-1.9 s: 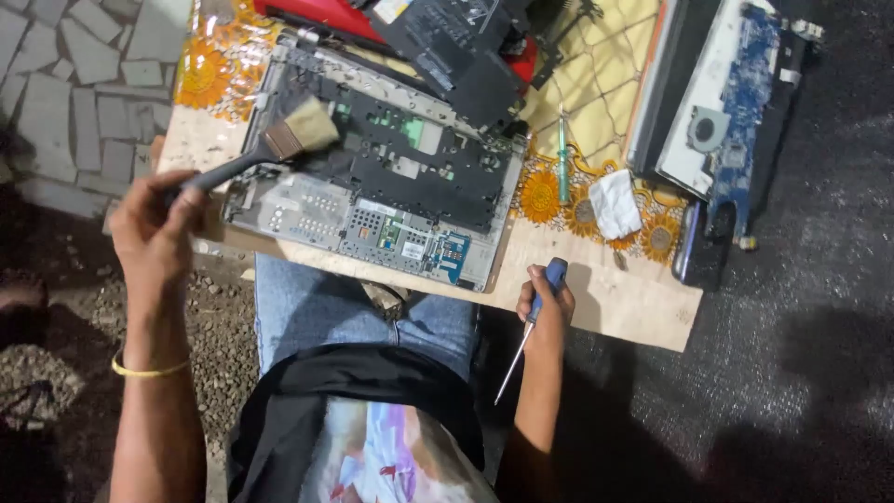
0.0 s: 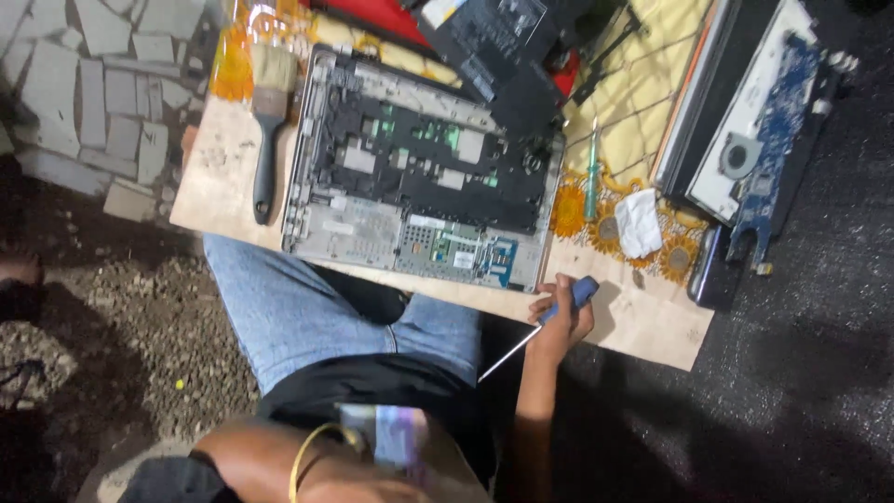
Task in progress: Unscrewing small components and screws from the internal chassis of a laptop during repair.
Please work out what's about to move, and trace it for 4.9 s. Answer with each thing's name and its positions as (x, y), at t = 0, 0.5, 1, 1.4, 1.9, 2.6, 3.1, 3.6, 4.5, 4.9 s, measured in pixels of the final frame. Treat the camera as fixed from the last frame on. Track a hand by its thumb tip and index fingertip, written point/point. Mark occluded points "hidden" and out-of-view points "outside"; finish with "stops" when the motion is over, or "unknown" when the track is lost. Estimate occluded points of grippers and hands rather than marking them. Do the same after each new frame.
blue-handled screwdriver: (562, 306) (560, 307) (560, 306) (561, 304) (563, 304) (560, 304) (599, 303) (615, 311) (617, 305) (626, 292)
left hand: (556, 473)/(588, 463) outside (270, 201)/(242, 199) (271, 197)/(255, 193) (377, 380)/(320, 387) (480, 493)/(483, 495) (200, 241)/(197, 240) (182, 99)/(185, 98) (199, 96)/(213, 100) (206, 91)/(210, 103)
right hand: (563, 274)/(558, 278) (561, 277)/(558, 281) (560, 276)/(557, 281) (562, 276)/(558, 281) (563, 277)/(559, 282) (560, 278)/(553, 284) (573, 295)/(591, 280) (601, 299)/(621, 293) (605, 297)/(623, 297) (614, 287)/(627, 289)

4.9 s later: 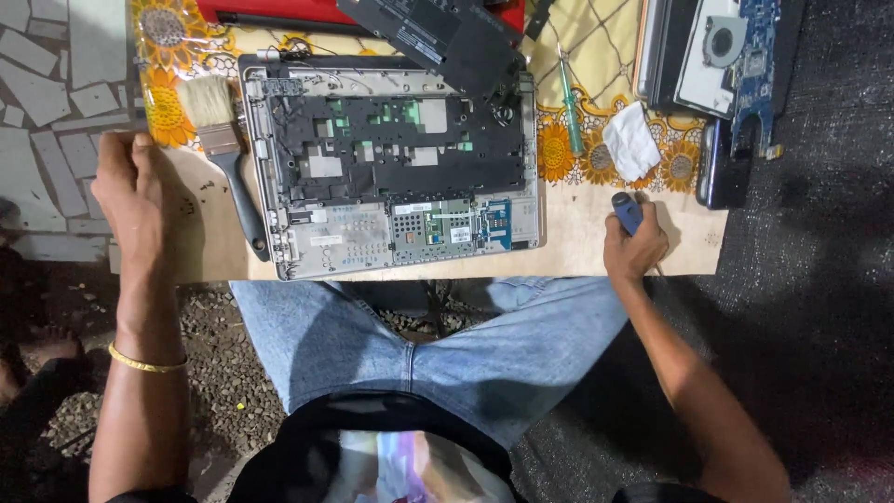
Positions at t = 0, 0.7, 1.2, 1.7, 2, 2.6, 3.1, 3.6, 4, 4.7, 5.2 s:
blue-handled screwdriver: (629, 217) (642, 207) (646, 197) (647, 197) (644, 201) (634, 208) (657, 218) (766, 206) (728, 209) (733, 225) (722, 235)
dark smartphone: (724, 165) (724, 165) (724, 165) (724, 165) (724, 165) (724, 165) (724, 165) (724, 165) (725, 165) (732, 180) (720, 186)
left hand: (140, 137)/(150, 147) (159, 129)/(162, 140) (155, 126)/(166, 144) (158, 130)/(165, 144) (156, 129)/(161, 142) (157, 131)/(155, 145) (154, 124)/(146, 140) stops
right hand: (615, 214)/(629, 213) (624, 212)/(624, 218) (627, 201)/(625, 215) (628, 202)/(625, 215) (628, 204)/(626, 216) (613, 213)/(608, 219) (628, 217)/(627, 210) (732, 183)/(782, 188) (692, 193)/(754, 190) (698, 205)/(744, 204) (692, 217)/(754, 216)

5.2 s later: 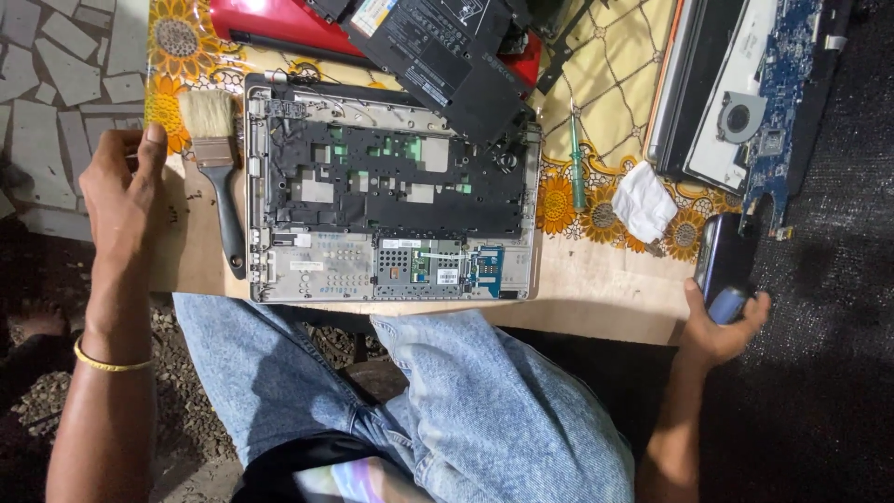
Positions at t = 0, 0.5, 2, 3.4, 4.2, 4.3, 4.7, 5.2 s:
blue-handled screwdriver: (725, 307) (629, 257) (697, 302) (625, 232) (636, 244) (640, 238) (638, 229) (361, 143)
dark smartphone: (726, 258) (704, 257) stops
crumpled white tissue: (644, 203) (645, 200) (735, 272) (727, 271) stops
left hand: (155, 127)/(154, 142) (152, 123)/(159, 144) (148, 125)/(152, 146) (155, 126)/(154, 150) (141, 126)/(135, 129) (199, 121)/(199, 112) (553, 260)/(585, 235) (425, 192)/(418, 203)
right hand: (695, 284)/(761, 292) (597, 253)/(626, 215) (669, 286)/(709, 271) (597, 223)/(603, 221) (598, 242)/(612, 222) (598, 237)/(615, 215) (709, 197)/(736, 172) (558, 265)/(562, 257)

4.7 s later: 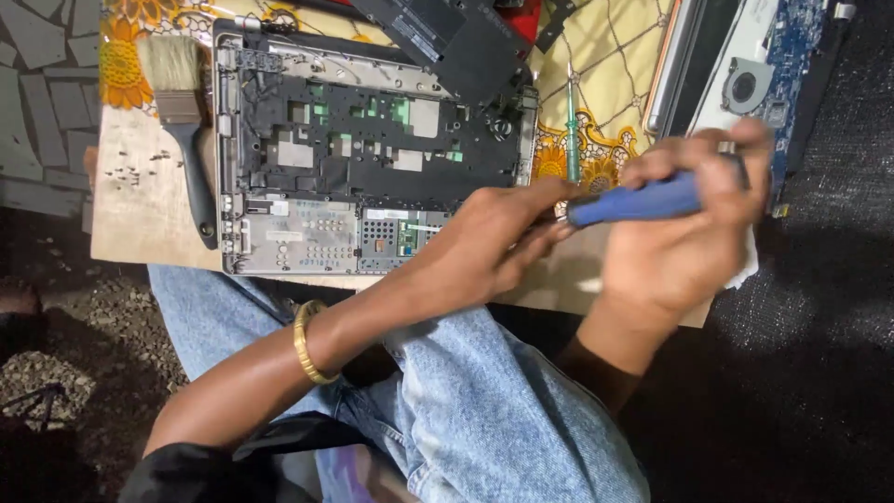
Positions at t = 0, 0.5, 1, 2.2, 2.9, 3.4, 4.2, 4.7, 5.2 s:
blue-handled screwdriver: (636, 204) (331, 98) (404, 200) (392, 222) (411, 216) (494, 212) (498, 216) (509, 230) (558, 249)
left hand: (545, 237)/(579, 210) (405, 156)/(399, 171) (481, 223)/(457, 200) (441, 253)/(449, 215) (393, 243)/(463, 215) (508, 208)/(530, 230) (515, 204)/(534, 230) (534, 248)/(547, 245) (563, 284)/(609, 245)
right hand: (712, 169)/(742, 143) (549, 246)/(553, 238) (575, 245)/(576, 246) (549, 251)/(551, 247) (551, 258)/(550, 254) (541, 249)/(550, 251) (543, 249)/(550, 252) (546, 250)/(551, 254) (590, 249)/(597, 244)

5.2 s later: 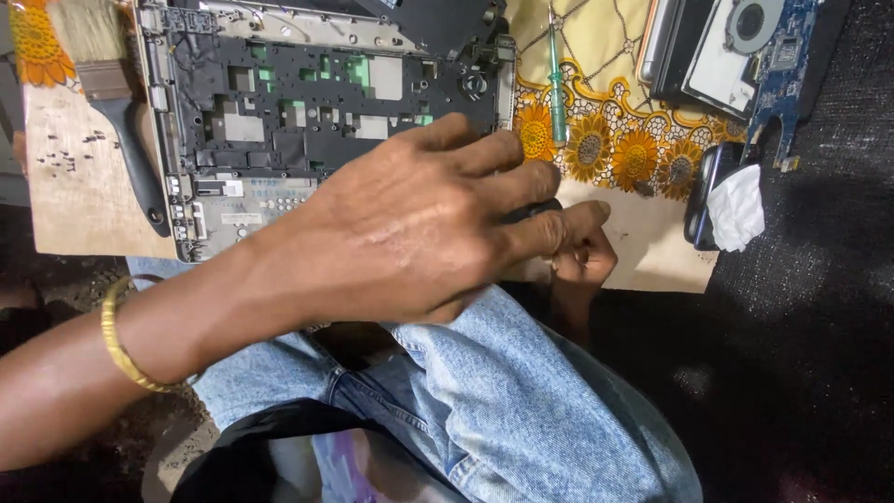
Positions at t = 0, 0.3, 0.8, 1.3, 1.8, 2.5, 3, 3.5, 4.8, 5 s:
blue-handled screwdriver: (531, 212) hidden hidden hidden hidden hidden hidden hidden (474, 179) (438, 168)
left hand: (536, 252)/(590, 205) (602, 242)/(521, 201) (492, 230)/(542, 202) (528, 232)/(562, 182) (523, 285)/(525, 205) (567, 252)/(551, 125) (568, 258)/(559, 107) (587, 171)/(547, 133) (530, 195)/(477, 145) (513, 191)/(462, 90)
right hand: (582, 213)/(590, 207) (582, 227)/(580, 205) (523, 231)/(570, 162) (515, 295)/(559, 133) (524, 291)/(589, 118) (542, 188)/(595, 104) (556, 168)/(576, 94) (510, 186)/(532, 194) (540, 210)/(534, 210) (538, 196)/(521, 198)

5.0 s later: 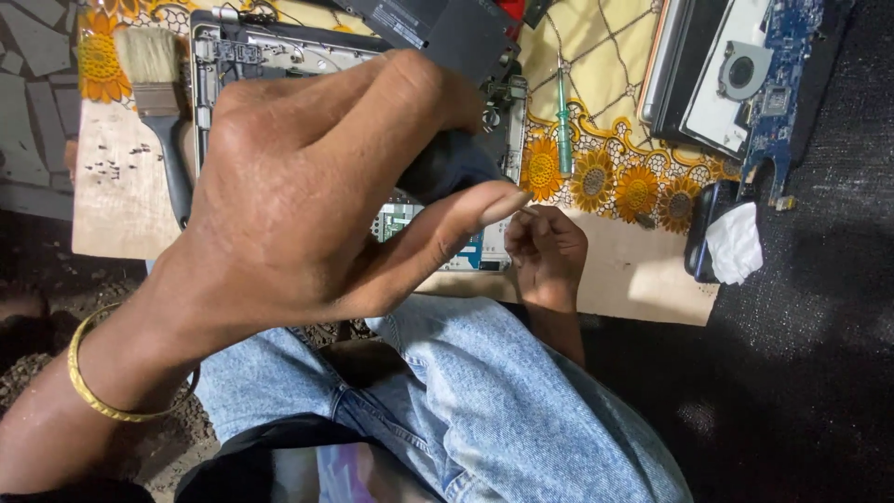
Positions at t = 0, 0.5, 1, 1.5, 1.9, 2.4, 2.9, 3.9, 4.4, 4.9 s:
blue-handled screwdriver: (450, 168) (437, 162) (424, 163) (418, 198) (437, 218) (437, 216) (457, 218) (406, 217) (395, 211) (377, 205)
left hand: (515, 189)/(474, 102) (500, 178)/(439, 127) (476, 167)/(413, 127) (439, 213)/(391, 177) (453, 237)/(412, 183) (450, 237)/(414, 183) (478, 246)/(428, 201) (413, 242)/(373, 181) (402, 237)/(362, 172) (377, 223)/(342, 165)
right hand: (540, 219)/(523, 220) (541, 212)/(520, 220) (536, 204)/(523, 220) (532, 195)/(521, 211) (533, 189)/(516, 213) (532, 188)/(517, 214) (539, 185)/(521, 213) (543, 187)/(519, 199) (537, 189)/(515, 210) (536, 192)/(517, 215)

